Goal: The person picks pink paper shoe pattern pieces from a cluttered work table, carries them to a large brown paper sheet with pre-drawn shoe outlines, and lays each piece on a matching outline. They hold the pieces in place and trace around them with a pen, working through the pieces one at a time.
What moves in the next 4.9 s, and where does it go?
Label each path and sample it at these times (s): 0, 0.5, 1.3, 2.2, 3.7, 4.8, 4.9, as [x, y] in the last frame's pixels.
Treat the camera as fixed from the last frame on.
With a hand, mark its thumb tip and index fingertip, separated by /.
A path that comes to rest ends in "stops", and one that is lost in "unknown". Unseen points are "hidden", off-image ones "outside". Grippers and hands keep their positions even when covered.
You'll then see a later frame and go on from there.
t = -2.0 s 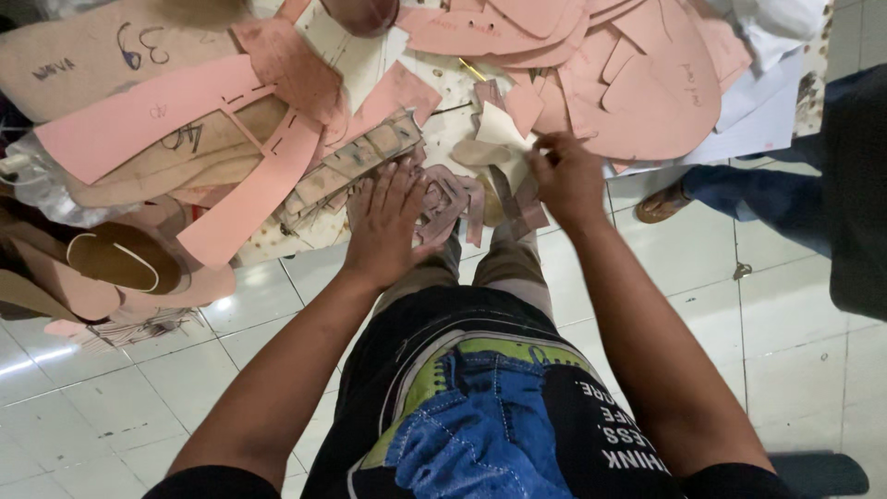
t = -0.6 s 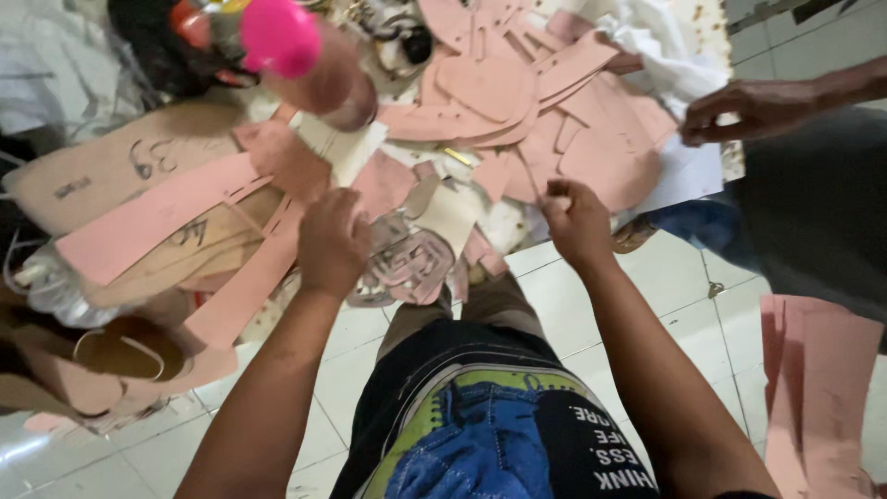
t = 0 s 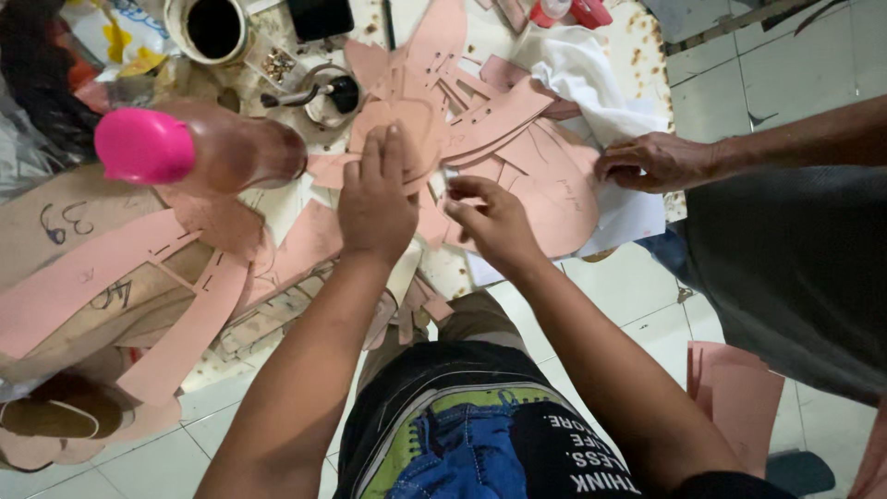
bunch of curved pink pattern pieces: [395, 146] [371, 112] [426, 175] [412, 197] [335, 252] [387, 242] [385, 241]
left hand: [410, 189]/[390, 125] [372, 170]/[357, 121] [429, 220]/[437, 173] [419, 221]/[432, 206] [333, 277]/[342, 262] [376, 270]/[374, 259] [373, 271]/[364, 262]
right hand: [457, 203]/[462, 182] [531, 212]/[574, 166] [549, 198]/[562, 183] [477, 222]/[496, 171] [483, 256]/[488, 239] outside outside

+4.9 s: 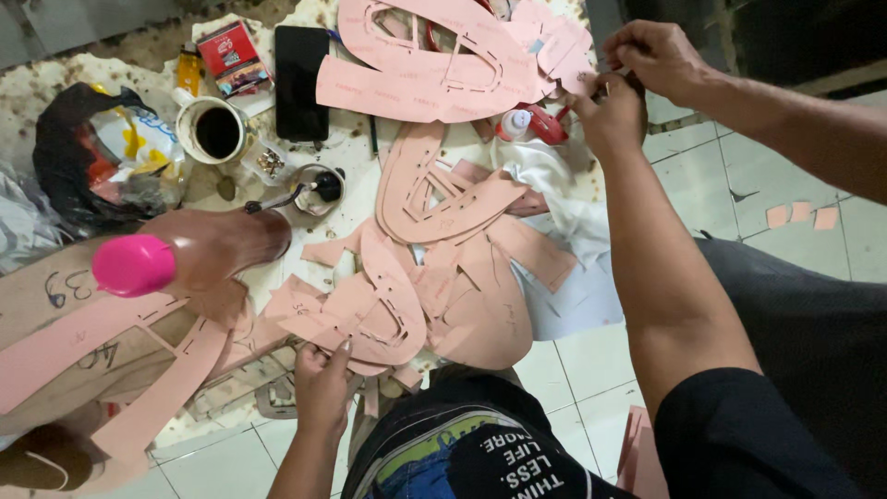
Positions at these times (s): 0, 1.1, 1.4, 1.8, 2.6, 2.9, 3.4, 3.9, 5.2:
bunch of curved pink pattern pieces: [360, 313] [361, 313] [363, 305] [362, 304] [400, 269] [403, 262] [388, 257] stops
stack of cardboard insole templates with pink pattern: [91, 347] [91, 347] [91, 347] [91, 347] [91, 347] [91, 347] [91, 347] [73, 329] [32, 305]
long metal blade: hidden [687, 85] [662, 86] [631, 87] [573, 90] [566, 86] [568, 105] stops
left hand: [347, 342]/[340, 330] [340, 336]/[333, 320] [343, 336]/[335, 318] [340, 332]/[337, 317] [371, 292]/[363, 283] [377, 288]/[371, 269] [201, 396]/[193, 405] [151, 406]/[157, 389] [86, 370]/[98, 329]
right hand: [561, 92]/[591, 73] [588, 73]/[616, 58] [578, 89]/[596, 72] [561, 68]/[573, 47] [603, 93]/[622, 82] [585, 128]/[604, 118] [369, 288]/[366, 276] [171, 378]/[125, 320] [123, 364]/[102, 317]

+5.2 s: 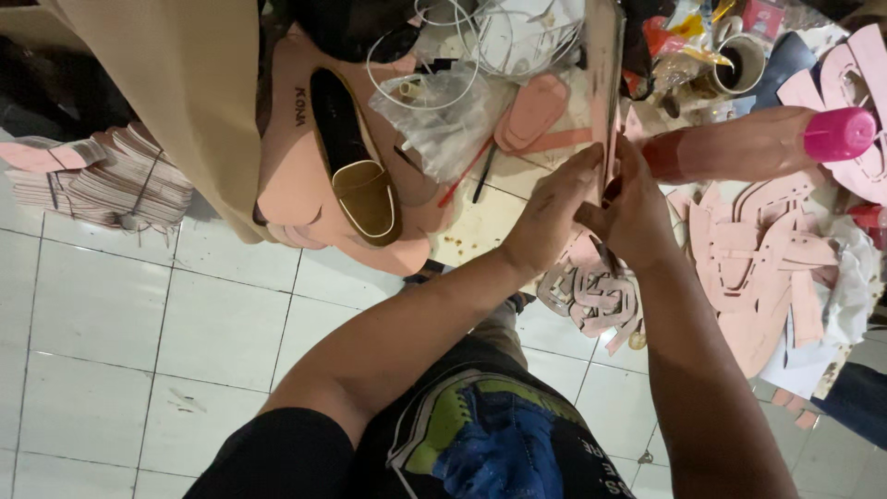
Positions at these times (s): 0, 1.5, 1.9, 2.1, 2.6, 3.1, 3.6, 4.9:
stack of cardboard insole templates with pink pattern: [606, 97] [527, 143] stops
stack of small rounded pink pattern pieces: [531, 114] [535, 297] [759, 458] outside outside outside outside hidden
left hand: [582, 177]/[604, 152] [490, 271]/[525, 276] [698, 419]/[715, 400] [743, 451]/[761, 431] [831, 419]/[850, 410] outside outside/[869, 394] [704, 362]/[699, 323]
right hand: [580, 192]/[609, 145] [550, 255]/[556, 226] [716, 414]/[730, 392] [799, 466]/[798, 452] [861, 458]/[860, 449] outside outside [818, 453]/[797, 432]

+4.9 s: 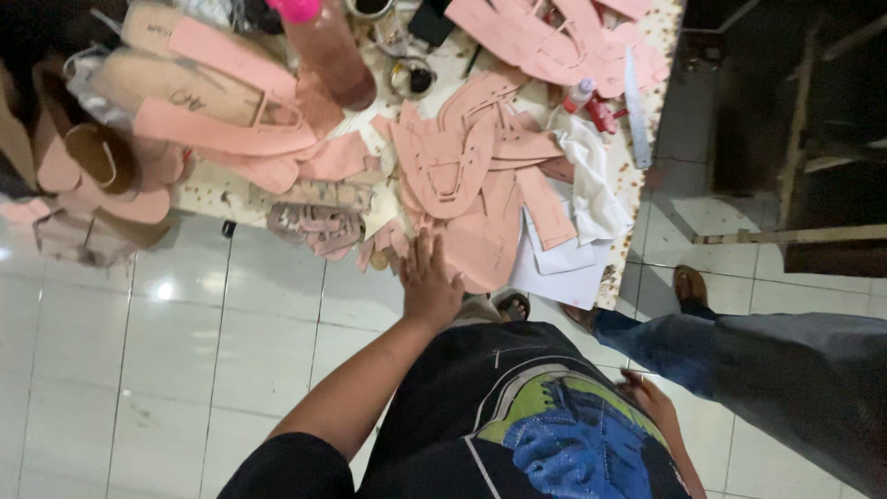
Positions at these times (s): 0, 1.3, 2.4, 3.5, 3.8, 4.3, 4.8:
left hand: [461, 278]/[439, 236] [570, 331]/[584, 306] [778, 436]/[751, 420] outside outside outside outside
right hand: [623, 371]/[613, 355] [667, 441]/[654, 431] outside outside outside outside outside

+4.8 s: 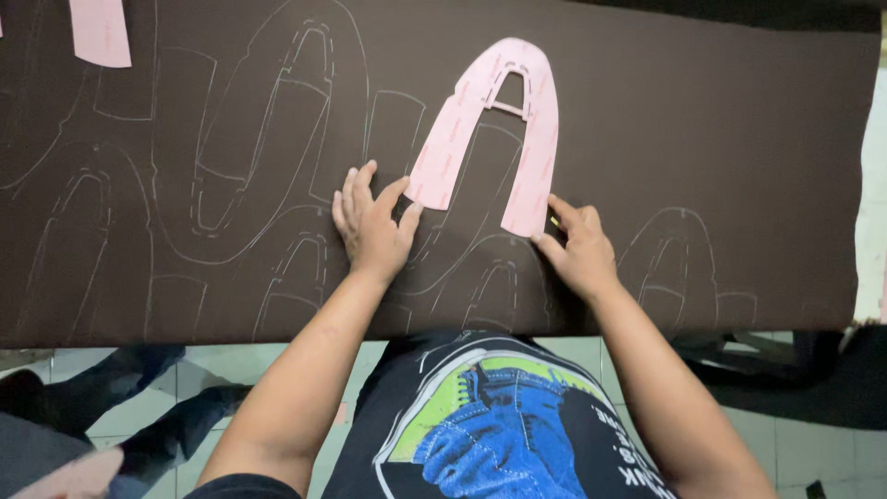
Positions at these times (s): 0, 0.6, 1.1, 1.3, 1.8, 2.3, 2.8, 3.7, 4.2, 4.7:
left hand: [418, 208]/[404, 182] [394, 207]/[401, 191] [414, 183]/[424, 146] [415, 191]/[427, 147] [417, 195]/[430, 150] [417, 192]/[429, 150] [416, 192]/[431, 151] [412, 198]/[429, 154] [449, 193]/[457, 173] [448, 194]/[447, 140]
right hand: [535, 239]/[551, 199] [534, 240]/[552, 204] [536, 243]/[555, 204] [536, 251]/[555, 206] [542, 247]/[557, 204] [540, 245]/[556, 204] [540, 247]/[555, 206] [539, 248]/[554, 207] [544, 239]/[556, 209] [540, 217]/[562, 180]

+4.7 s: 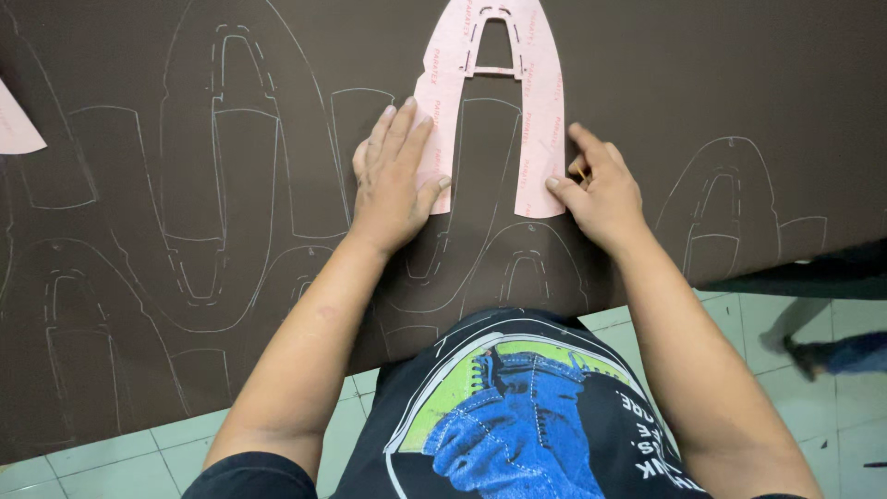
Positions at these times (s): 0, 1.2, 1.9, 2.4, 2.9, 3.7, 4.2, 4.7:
left hand: [443, 185]/[426, 123] [418, 184]/[419, 145] [420, 218]/[414, 172] [380, 200]/[404, 166] [410, 212]/[408, 180] [414, 219]/[396, 194] stops
right hand: [554, 183]/[573, 132] [560, 214]/[570, 148] [561, 224]/[568, 162] [560, 221]/[565, 163] [565, 185]/[572, 142] [523, 61]/[552, 34] [516, 68]/[562, 38] [526, 66]/[555, 41]

